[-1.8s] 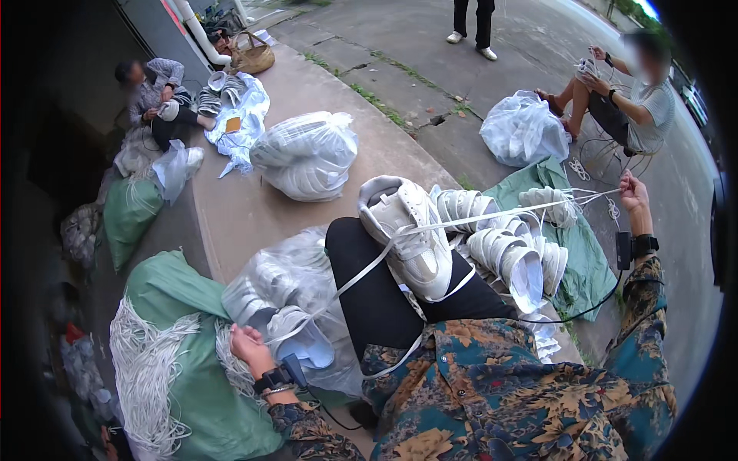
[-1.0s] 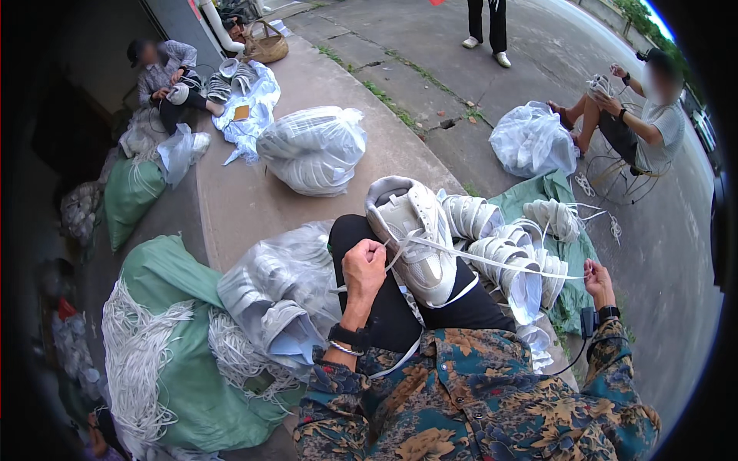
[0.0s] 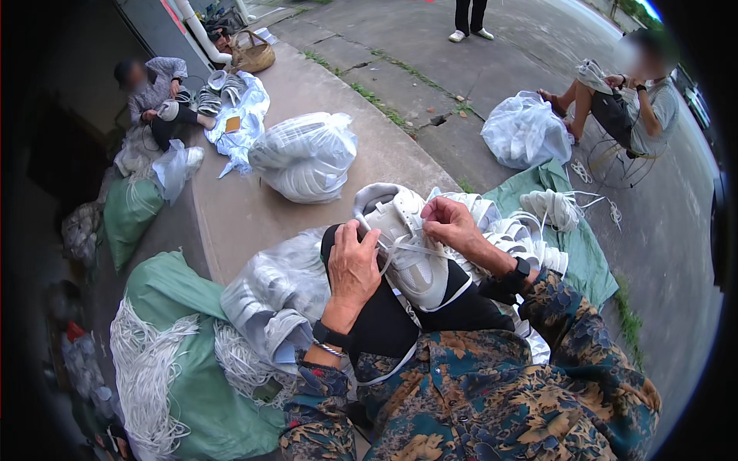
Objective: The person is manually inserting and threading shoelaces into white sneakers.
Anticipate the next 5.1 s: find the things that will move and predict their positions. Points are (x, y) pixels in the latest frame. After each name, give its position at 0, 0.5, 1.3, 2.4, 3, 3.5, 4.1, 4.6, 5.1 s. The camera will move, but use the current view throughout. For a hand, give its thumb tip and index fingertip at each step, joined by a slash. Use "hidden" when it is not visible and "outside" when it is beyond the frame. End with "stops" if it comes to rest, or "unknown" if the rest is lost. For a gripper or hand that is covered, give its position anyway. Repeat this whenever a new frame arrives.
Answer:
white shoelace: (404, 244) (402, 247) (389, 251) (392, 251) (404, 252) (404, 248) (401, 246) stops
left hand: (372, 252)/(373, 228) (369, 247)/(372, 234) (439, 254)/(432, 256) (377, 240)/(374, 243) (381, 242)/(373, 242) stops
right hand: (426, 226)/(423, 218) (421, 223)/(406, 223) (422, 224)/(419, 221) (389, 242)/(389, 238) (396, 229)/(388, 216) (392, 208)/(390, 200) (418, 213)/(428, 218) (421, 222)/(421, 229) (421, 239)/(418, 243)

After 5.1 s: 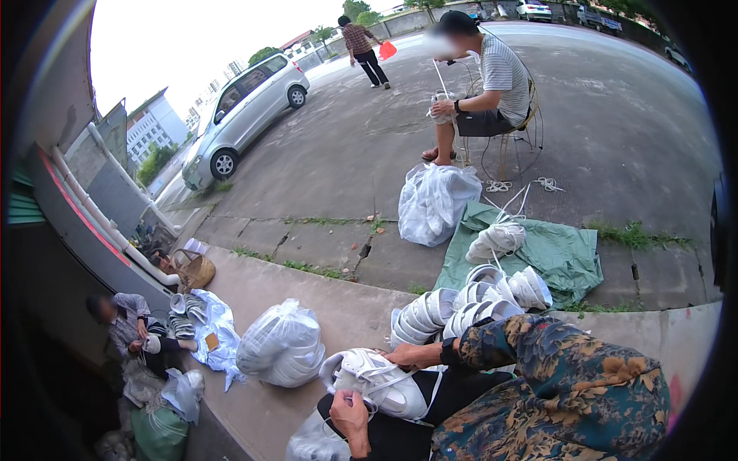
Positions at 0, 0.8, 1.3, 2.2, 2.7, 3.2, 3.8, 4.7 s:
white shoelace: (376, 383) (377, 381) (375, 385) (369, 383) (371, 388) (372, 401) stops
right hand: (394, 367)/(395, 370) (405, 353)/(403, 353) (379, 370)/(380, 363) (357, 343)/(353, 348) (349, 382)/(348, 380) (362, 383)/(355, 375) (366, 387)/(352, 385) (362, 380)/(356, 376)

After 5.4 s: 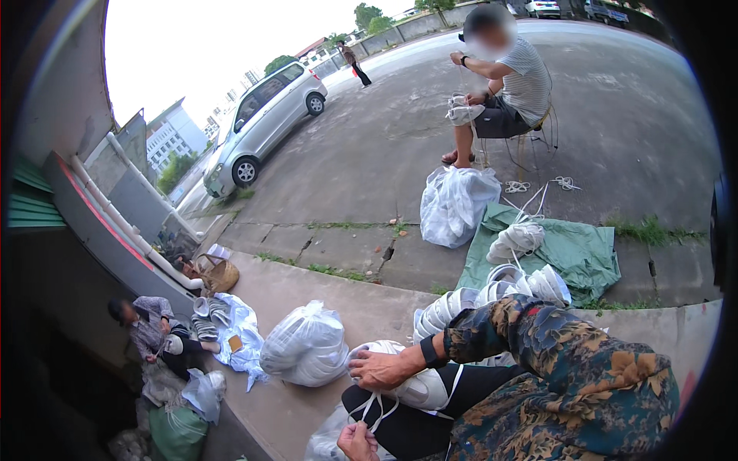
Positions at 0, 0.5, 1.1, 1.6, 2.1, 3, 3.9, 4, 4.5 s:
white shoelace: (376, 406) (388, 401) (393, 377) (403, 379) (405, 376) (395, 375) (396, 368) (388, 374) (391, 374)
left hand: (362, 424)/(365, 431) (387, 422)/(385, 413) (422, 396)/(425, 392) (374, 384)/(370, 381) (384, 380)/(378, 378) (374, 385)/(370, 382) (351, 418)/(347, 419) (329, 455)/(327, 457) (387, 391)/(376, 388)
right hand: (373, 388)/(369, 383) (377, 385)/(371, 382) (369, 451)/(363, 447) (376, 367)/(373, 366) (378, 366)/(374, 365) (378, 345)/(379, 343) (448, 188)/(450, 190) (459, 169)/(462, 172) (406, 350)/(400, 350)

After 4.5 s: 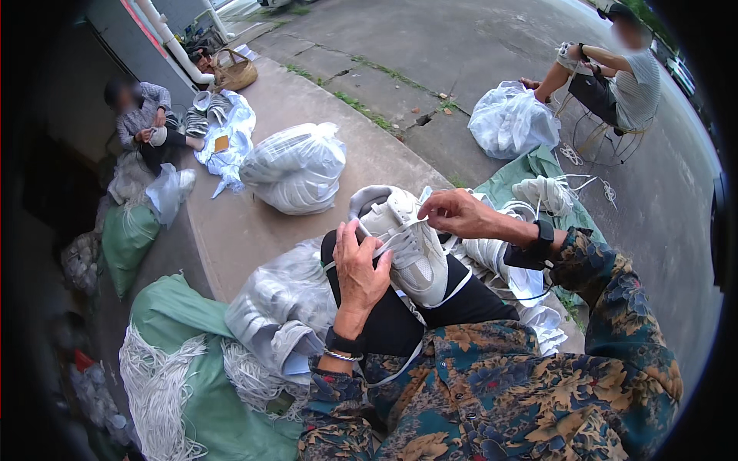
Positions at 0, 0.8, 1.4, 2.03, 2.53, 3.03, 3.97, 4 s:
white shoelace: (400, 236) (400, 237) (402, 235) (397, 238) (382, 243) (376, 258) (384, 255) (385, 254)
left hand: (385, 253)/(376, 244) (384, 249)/(378, 244) (362, 246)/(358, 243) (329, 261)/(341, 253) (238, 351)/(239, 352) (298, 300)/(301, 297) (375, 245)/(370, 248) (376, 246)/(372, 248)
right hand: (432, 217)/(425, 215) (420, 206)/(424, 199) (451, 181)/(445, 177) (416, 223)/(414, 219) (407, 218)/(402, 213) (380, 230)/(377, 227) (384, 239)/(382, 237) (385, 239)/(383, 237)

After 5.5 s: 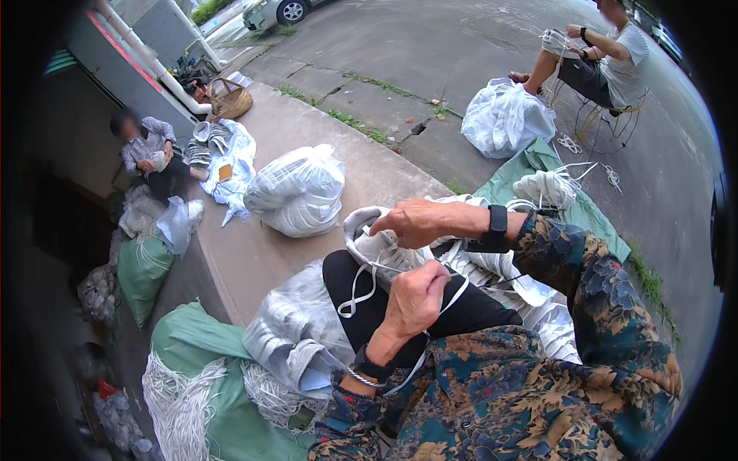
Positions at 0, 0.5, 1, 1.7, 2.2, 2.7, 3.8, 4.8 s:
white shoelace: (376, 267) (394, 259) (370, 258) (386, 247) (392, 248) (387, 247) (390, 248) (382, 253)
left hand: (440, 276)/(440, 277) (390, 245)/(389, 245) (294, 284)/(296, 287) (298, 263)/(305, 258) (252, 341)/(258, 337) (359, 259)/(367, 262) (356, 261)/(356, 265) (225, 336)/(229, 332)
right hand: (402, 237)/(380, 231) (408, 233)/(399, 230) (387, 241)/(388, 236) (423, 116)/(414, 125) (410, 127)/(399, 139) (468, 110)/(462, 117) (452, 125)/(447, 131) (530, 43)/(517, 41)

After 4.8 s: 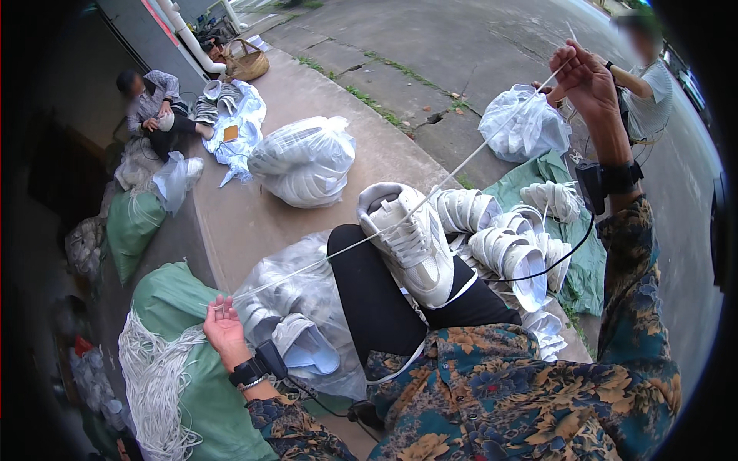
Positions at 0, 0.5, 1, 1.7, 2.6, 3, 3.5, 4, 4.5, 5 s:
white shoelace: (401, 228) (401, 228) (404, 229) (404, 228) (400, 236) (397, 237) (406, 232) (356, 245) (402, 222) (397, 221)
left hand: (208, 304)/(213, 300) (366, 238)/(368, 241) (372, 241)/(374, 246) (370, 236)/(367, 238) (371, 236)/(365, 232) (468, 258)/(466, 254) (370, 223)/(369, 222) (318, 235)/(318, 237) (307, 238)/(314, 237) (333, 230)/(331, 223)
right hand: (574, 48)/(562, 44) (572, 111)/(567, 113) (549, 173)/(546, 177) (423, 212)/(425, 223) (412, 216)/(404, 202) (415, 215)/(414, 202) (416, 215)/(409, 206) (374, 238)/(371, 234) (439, 125)/(438, 132) (463, 112)/(455, 108)

